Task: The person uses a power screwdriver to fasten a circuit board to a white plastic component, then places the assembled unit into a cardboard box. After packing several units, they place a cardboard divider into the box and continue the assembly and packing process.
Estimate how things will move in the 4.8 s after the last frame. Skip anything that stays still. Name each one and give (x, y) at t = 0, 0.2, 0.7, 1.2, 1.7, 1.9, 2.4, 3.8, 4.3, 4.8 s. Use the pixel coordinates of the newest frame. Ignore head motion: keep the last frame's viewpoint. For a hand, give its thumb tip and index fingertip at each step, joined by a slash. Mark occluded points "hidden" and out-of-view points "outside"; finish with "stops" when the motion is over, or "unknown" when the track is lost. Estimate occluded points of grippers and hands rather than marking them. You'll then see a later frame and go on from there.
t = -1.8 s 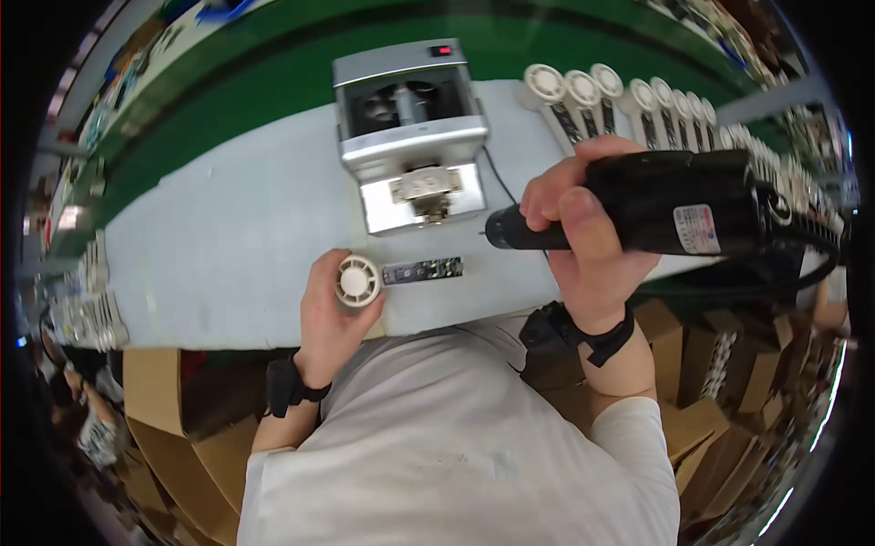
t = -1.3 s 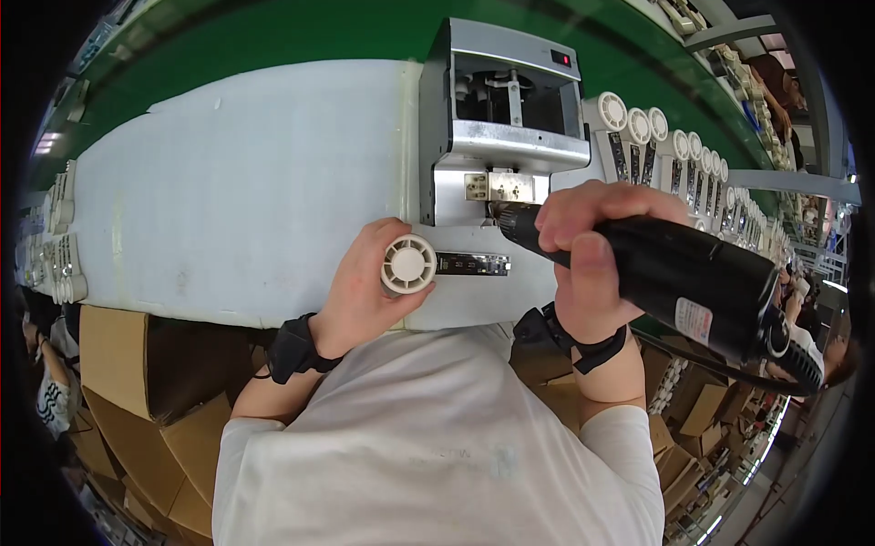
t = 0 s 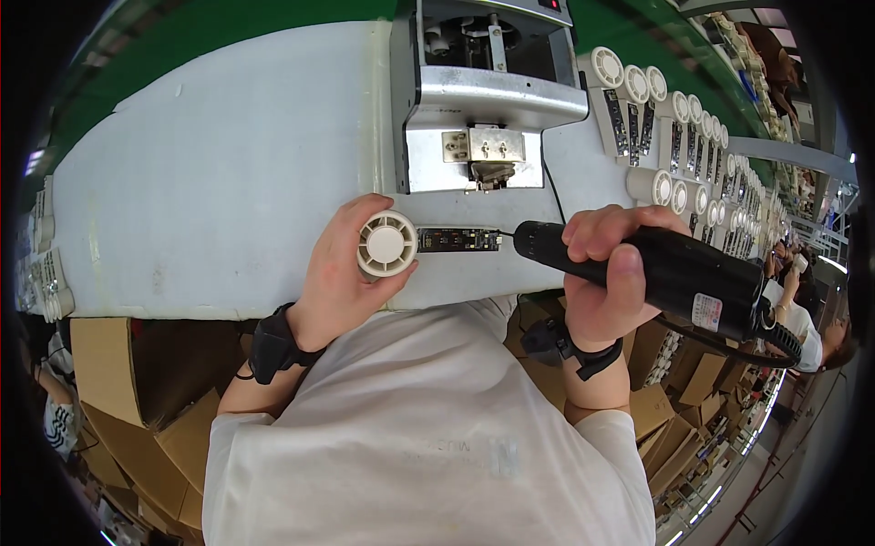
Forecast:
black power screwdriver: (656, 273) (650, 279) (637, 279) (666, 226) (643, 319) (644, 321) (641, 314) (666, 220) (589, 290) (573, 264)
right hand: (624, 259)/(648, 204) (616, 263)/(639, 215) (580, 262)/(606, 216) (616, 185)/(640, 113) (622, 317)/(651, 258) (624, 318)/(657, 260) (617, 310)/(649, 250) (611, 194)/(627, 125) (502, 277)/(548, 189) (467, 243)/(512, 189)

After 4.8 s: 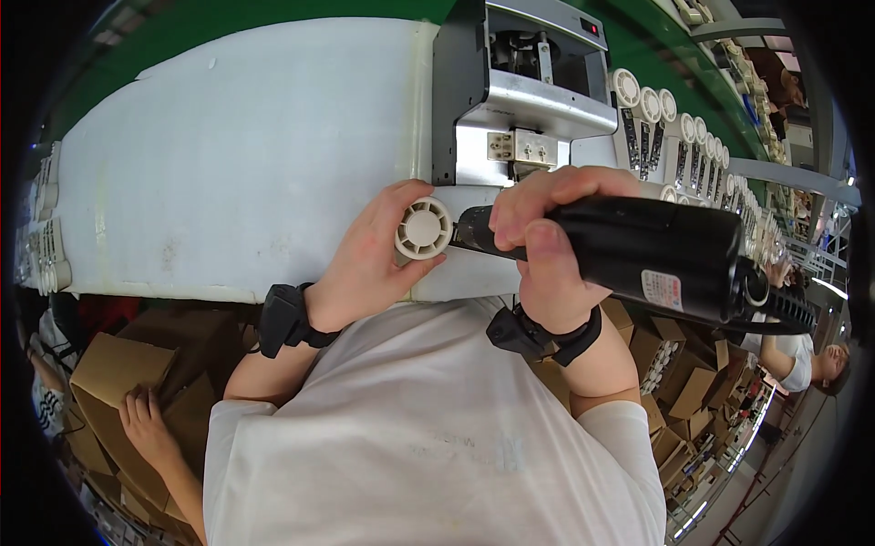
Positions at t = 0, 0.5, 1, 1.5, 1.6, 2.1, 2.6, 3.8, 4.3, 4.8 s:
black power screwdriver: (615, 248) (725, 242) (681, 200) (619, 312) (614, 299) (581, 289) (663, 314) (636, 231) (660, 268) (688, 338)
white fan housing with circuit board: (443, 231) (445, 232) (446, 233) (448, 236) (446, 233) (458, 229) (367, 251) (69, 244) (69, 254) (39, 214)
right hand: (528, 224)/(563, 183) (699, 213)/(720, 159) (620, 158)/(635, 128) (572, 309)/(603, 231) (564, 294)/(596, 221) (533, 279)/(565, 242) (668, 317)/(686, 247) (675, 209)/(662, 164) (697, 252)/(692, 215) (677, 340)/(680, 290)

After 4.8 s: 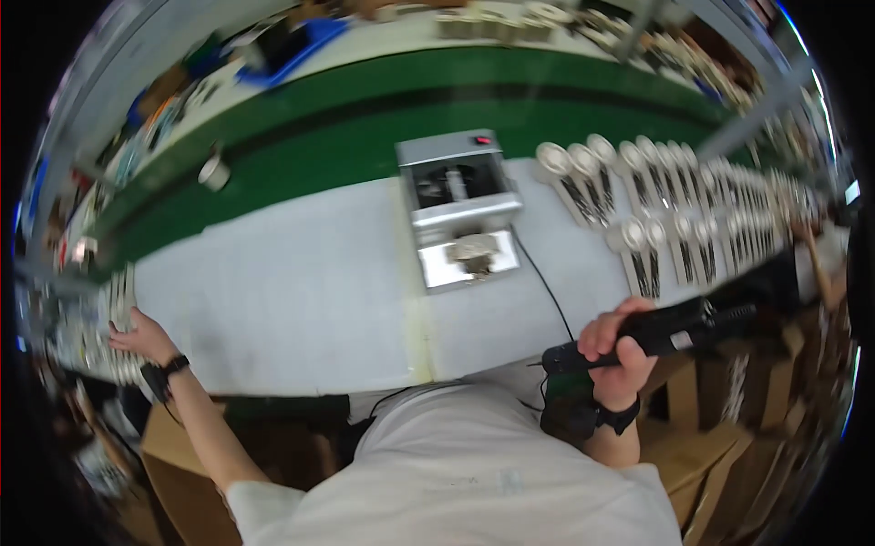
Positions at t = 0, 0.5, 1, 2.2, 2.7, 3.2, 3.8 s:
black power screwdriver: (649, 334) (669, 399) (696, 384) (552, 269) (556, 288) (542, 234) (555, 288)
white fan housing with circuit board: (632, 254) (631, 257) (542, 344) (441, 324) stops
left hand: (129, 302)/(109, 318) (616, 245)/(642, 223) (519, 354)/(532, 310) (439, 336)/(438, 320) stops
right hand: (633, 339)/(629, 300) (651, 408)/(653, 378) (700, 398)/(696, 353) (513, 260)/(521, 228) (545, 281)/(550, 239) (512, 219)/(515, 184) (535, 280)/(544, 241)

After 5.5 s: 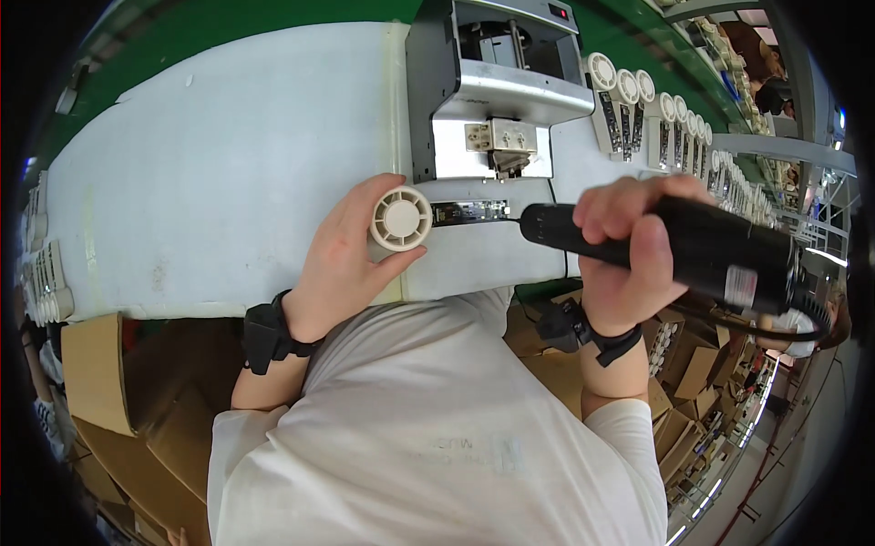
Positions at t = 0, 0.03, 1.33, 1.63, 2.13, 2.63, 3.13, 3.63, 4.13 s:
black power screwdriver: (667, 246) (667, 254) (642, 248) (642, 243) (669, 170) (631, 236) (608, 219) (609, 203) (698, 188)
left hand: (413, 247)/(400, 180) (413, 247)/(401, 180) (418, 249)/(406, 185) (416, 248)/(406, 184) (420, 256)/(417, 190) (414, 254)/(413, 184) unknown
right hand: (643, 218)/(661, 169) (642, 226)/(662, 179) (623, 231)/(635, 204) (620, 228)/(634, 190) (635, 128)/(647, 81) (565, 215)/(594, 144) (531, 200)/(564, 144) (503, 184)/(531, 139) (692, 161)/(698, 113)

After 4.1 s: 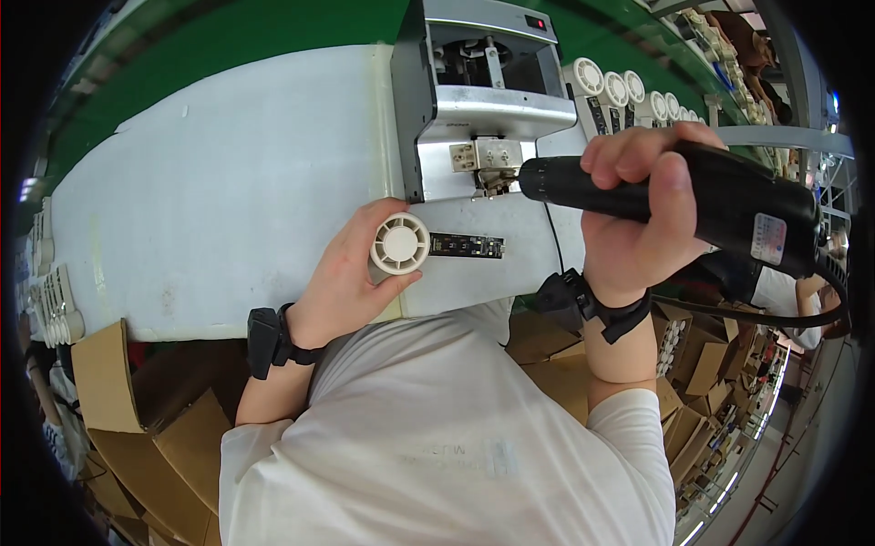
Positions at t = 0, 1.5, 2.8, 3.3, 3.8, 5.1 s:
black power screwdriver: (677, 195) (565, 276) (615, 242) (609, 270) (611, 319) (666, 201)
white fan housing with circuit board: (429, 244) (417, 241) (63, 210) (62, 229) hidden hidden
white fan housing with circuit board: (653, 197) (653, 197) (653, 197) (653, 197) (653, 197) (414, 239)
left hand: (413, 271)/(405, 207) (411, 268)/(401, 204) (65, 213)/(54, 243) (68, 219)/(64, 223) (595, 153)/(633, 114) (397, 261)/(402, 228)
right hand: (669, 169)/(675, 117) (481, 267)/(519, 229) (623, 223)/(628, 178) (586, 253)/(604, 219) (581, 322)/(599, 292) (607, 165)/(648, 128)

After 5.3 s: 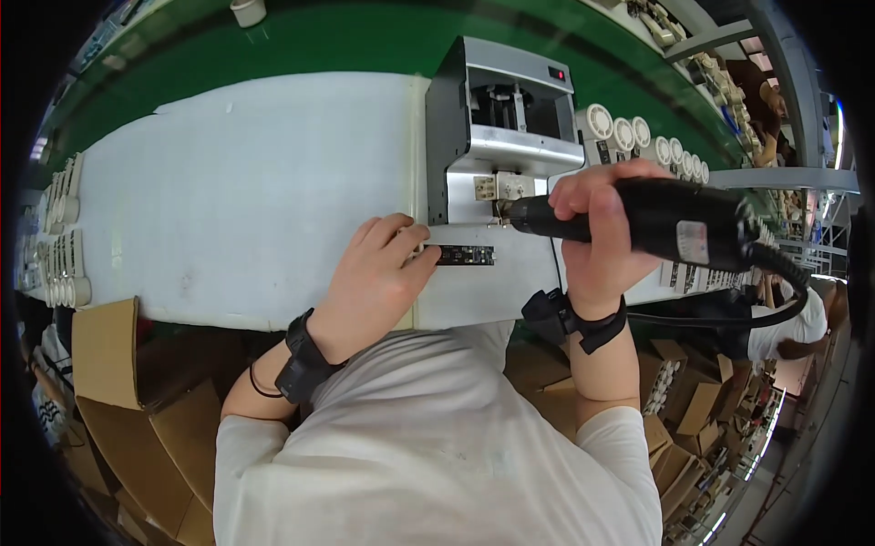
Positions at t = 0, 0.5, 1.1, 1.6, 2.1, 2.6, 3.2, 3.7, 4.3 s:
black power screwdriver: (636, 221) (634, 264) (618, 256) (610, 254) (638, 249) (628, 278) (623, 292) (612, 299) (633, 235)
white fan housing with circuit board: (435, 254) (436, 261) (438, 261) (439, 260) (429, 260) (440, 261) (437, 261) (440, 265) (444, 270)
left hand: (421, 268)/(432, 251) (421, 270)/(435, 255) (418, 272)/(439, 257) (419, 270)/(439, 255) (412, 279)/(431, 238) (419, 283)/(406, 226) (416, 283)/(403, 226) unknown
right hand: (596, 183)/(622, 155) (610, 245)/(626, 202) (589, 239)/(610, 202) (568, 230)/(594, 210) (634, 237)/(656, 181) (616, 259)/(631, 214) (611, 280)/(630, 242) (592, 283)/(613, 256) (619, 217)/(641, 159)

